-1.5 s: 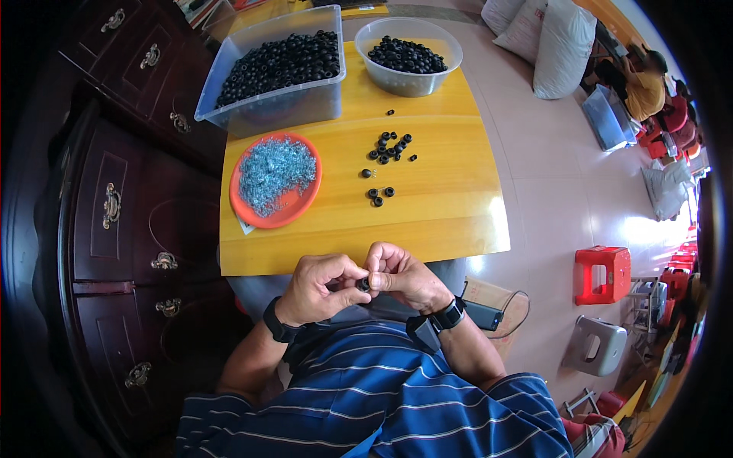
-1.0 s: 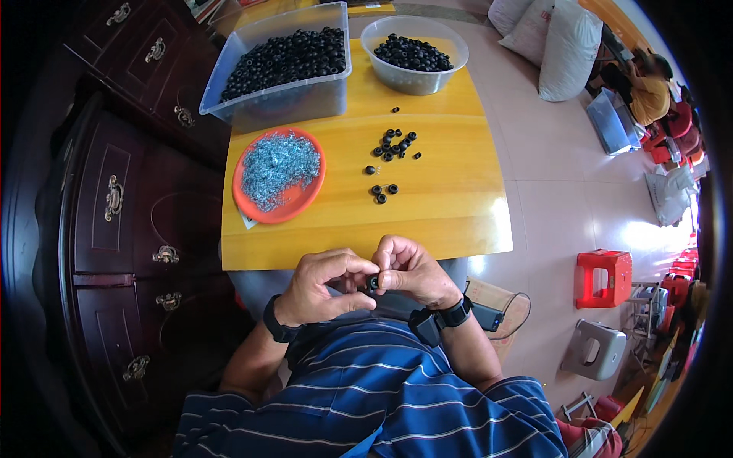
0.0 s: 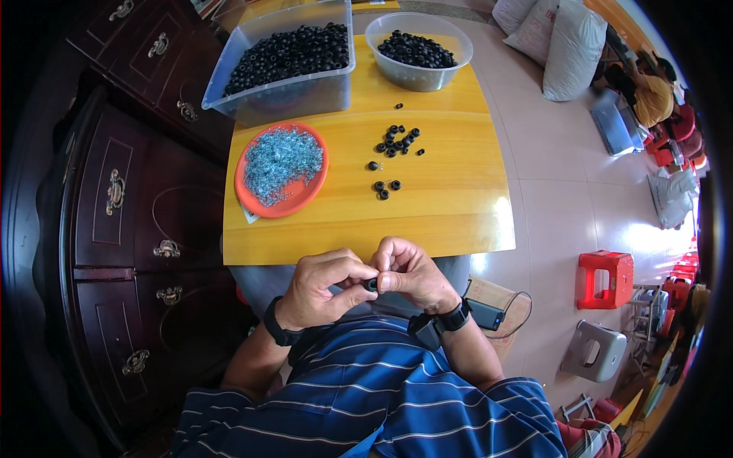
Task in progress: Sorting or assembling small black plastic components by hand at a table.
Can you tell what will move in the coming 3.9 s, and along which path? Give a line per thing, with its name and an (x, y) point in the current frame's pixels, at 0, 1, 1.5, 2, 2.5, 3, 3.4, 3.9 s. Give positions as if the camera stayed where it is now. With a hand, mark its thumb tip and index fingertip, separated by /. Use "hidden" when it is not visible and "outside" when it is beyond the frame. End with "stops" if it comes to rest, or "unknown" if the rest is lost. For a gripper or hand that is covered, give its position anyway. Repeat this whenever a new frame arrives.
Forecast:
black plastic cap: (371, 284) (364, 261) (408, 187) (454, 129) hidden hidden hidden hidden
left hand: (375, 292)/(373, 278) (369, 270)/(364, 258) (353, 252)/(350, 244) (362, 269)/(360, 264) (357, 274)/(356, 269) (353, 177)/(350, 176) (388, 109)/(383, 105) (388, 109)/(385, 100)
right hand: (380, 278)/(383, 269) (369, 259)/(377, 257) (412, 196)/(410, 196) (461, 124)/(448, 124) (441, 56)/(444, 52) (427, 158)/(426, 159) (444, 162)/(440, 160) (440, 161)/(435, 159)

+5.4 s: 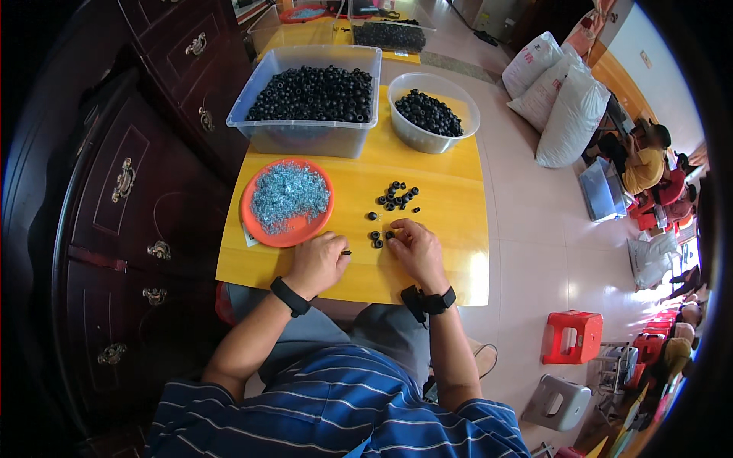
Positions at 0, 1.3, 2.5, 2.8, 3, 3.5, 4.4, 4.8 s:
black plastic cap: (389, 236) (413, 254) (411, 254) (411, 258) (411, 259) (405, 262) (395, 266) (385, 273)
left hand: (346, 256)/(342, 250) (373, 220)/(372, 218) (325, 257)/(324, 257) (332, 259)/(329, 252) (340, 259)/(339, 250) (345, 256)/(344, 252) (333, 276)/(331, 271) (332, 276)/(328, 272)
right hand: (393, 242)/(396, 227) (412, 254)/(408, 249) (413, 257)/(412, 249) (412, 261)/(415, 252) (412, 263)/(415, 252) (407, 263)/(409, 255) (401, 266)/(396, 254) (392, 272)/(384, 261)

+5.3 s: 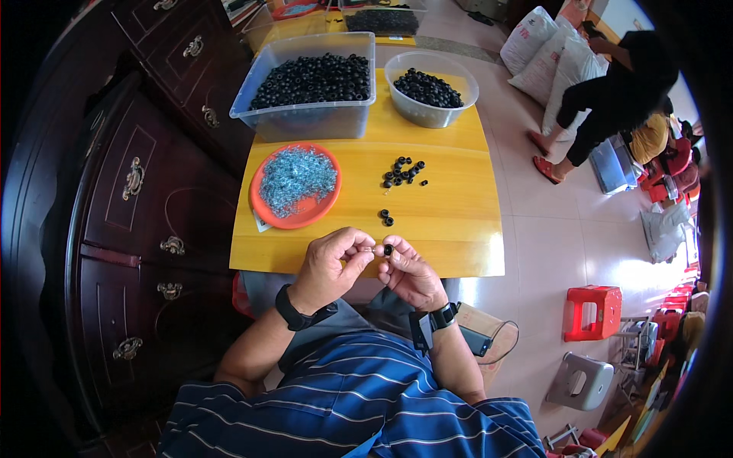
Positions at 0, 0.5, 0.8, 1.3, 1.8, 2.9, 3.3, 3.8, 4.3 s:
black plastic cap: (388, 248) (388, 250) (384, 252) (377, 256) hidden (375, 256) (385, 252) (398, 246) (387, 247)
left hand: (370, 253)/(367, 247) (373, 257)/(370, 250) (371, 254)/(370, 248) (369, 261)/(370, 254) (369, 262)/(377, 254) (374, 260)/(373, 247) (372, 250)/(375, 230) (356, 237)/(355, 228) (362, 246)/(361, 241)
right hand: (399, 252)/(388, 240) (397, 255)/(388, 242) (374, 257)/(373, 245) (374, 261)/(373, 249) (375, 264)/(373, 254) (386, 246)/(369, 247) (396, 248)/(379, 241) (410, 245)/(396, 239) (399, 245)/(387, 239)

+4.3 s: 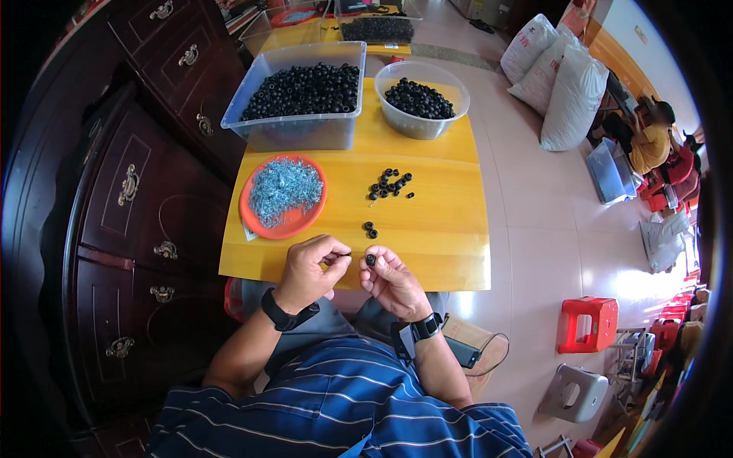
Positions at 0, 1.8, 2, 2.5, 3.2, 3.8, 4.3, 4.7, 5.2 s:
black plastic cap: (370, 260) (354, 267) (355, 265) (354, 269) (355, 287) (352, 281) (352, 283) (349, 286) (345, 284)
left hand: (345, 258)/(344, 254) (346, 274)/(344, 267) (343, 273)/(339, 265) (347, 276)/(343, 269) (355, 302)/(357, 282) (356, 291)/(351, 277) (357, 293)/(350, 277) (354, 296)/(348, 280) (348, 293)/(344, 277)
right hand: (382, 259)/(370, 252) (366, 265)/(357, 258) (368, 263)/(358, 257) (366, 267)/(358, 260) (364, 282)/(366, 276) (361, 276)/(363, 273) (365, 271)/(362, 271) (360, 276)/(359, 274) (354, 275)/(356, 273)

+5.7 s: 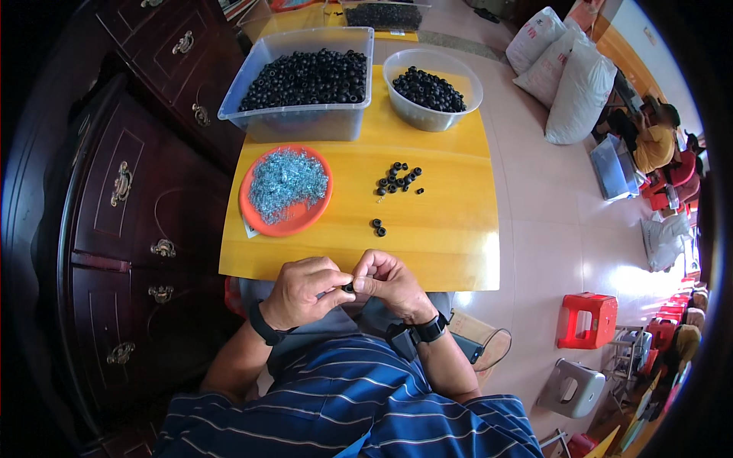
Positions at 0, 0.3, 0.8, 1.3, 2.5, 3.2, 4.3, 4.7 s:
black plastic cap: (348, 286) (350, 283) (346, 270) (395, 196) hidden hidden hidden hidden
tiny metal spring: (378, 200) (378, 200) hidden hidden hidden hidden (360, 266) hidden
left hand: (350, 295)/(347, 283) (354, 295)/(347, 276) (348, 279)/(345, 265) (345, 274)/(343, 260) (331, 282)/(330, 279) (331, 276)/(330, 275) (352, 271)/(350, 270) (343, 265)/(342, 264)
right hand: (357, 279)/(360, 278) (356, 277)/(359, 275) (352, 266)/(356, 264) (401, 190)/(399, 189) (424, 157)/(424, 154) (384, 200)/(386, 198) (367, 256)/(368, 252) (397, 189)/(399, 181)

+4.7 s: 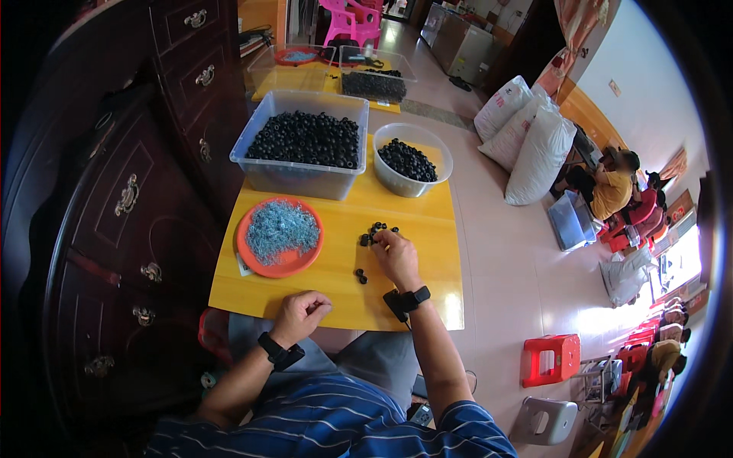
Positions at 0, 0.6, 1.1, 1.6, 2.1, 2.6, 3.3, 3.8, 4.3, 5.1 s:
black plastic cap: (375, 245) (377, 247) (372, 291) (373, 294) (370, 296) (373, 296) (377, 294) (377, 294) (386, 293) (400, 293)
left hand: (327, 308)/(326, 307) (328, 309)/(327, 309) (357, 293)/(355, 290) (368, 292)/(365, 290) (366, 294)/(362, 293) (371, 294)/(372, 291) (371, 289)/(375, 287) (370, 291)/(376, 286) (375, 303)/(391, 288) (389, 250)/(388, 243)
right hand: (376, 245)/(378, 238) (375, 252)/(377, 249) (373, 293)/(368, 288) (373, 294)/(364, 290) (370, 297)/(362, 293) (373, 296)/(363, 294) (378, 296)/(369, 290) (371, 298)/(368, 292) (381, 295)/(377, 290) (400, 295)/(393, 285)

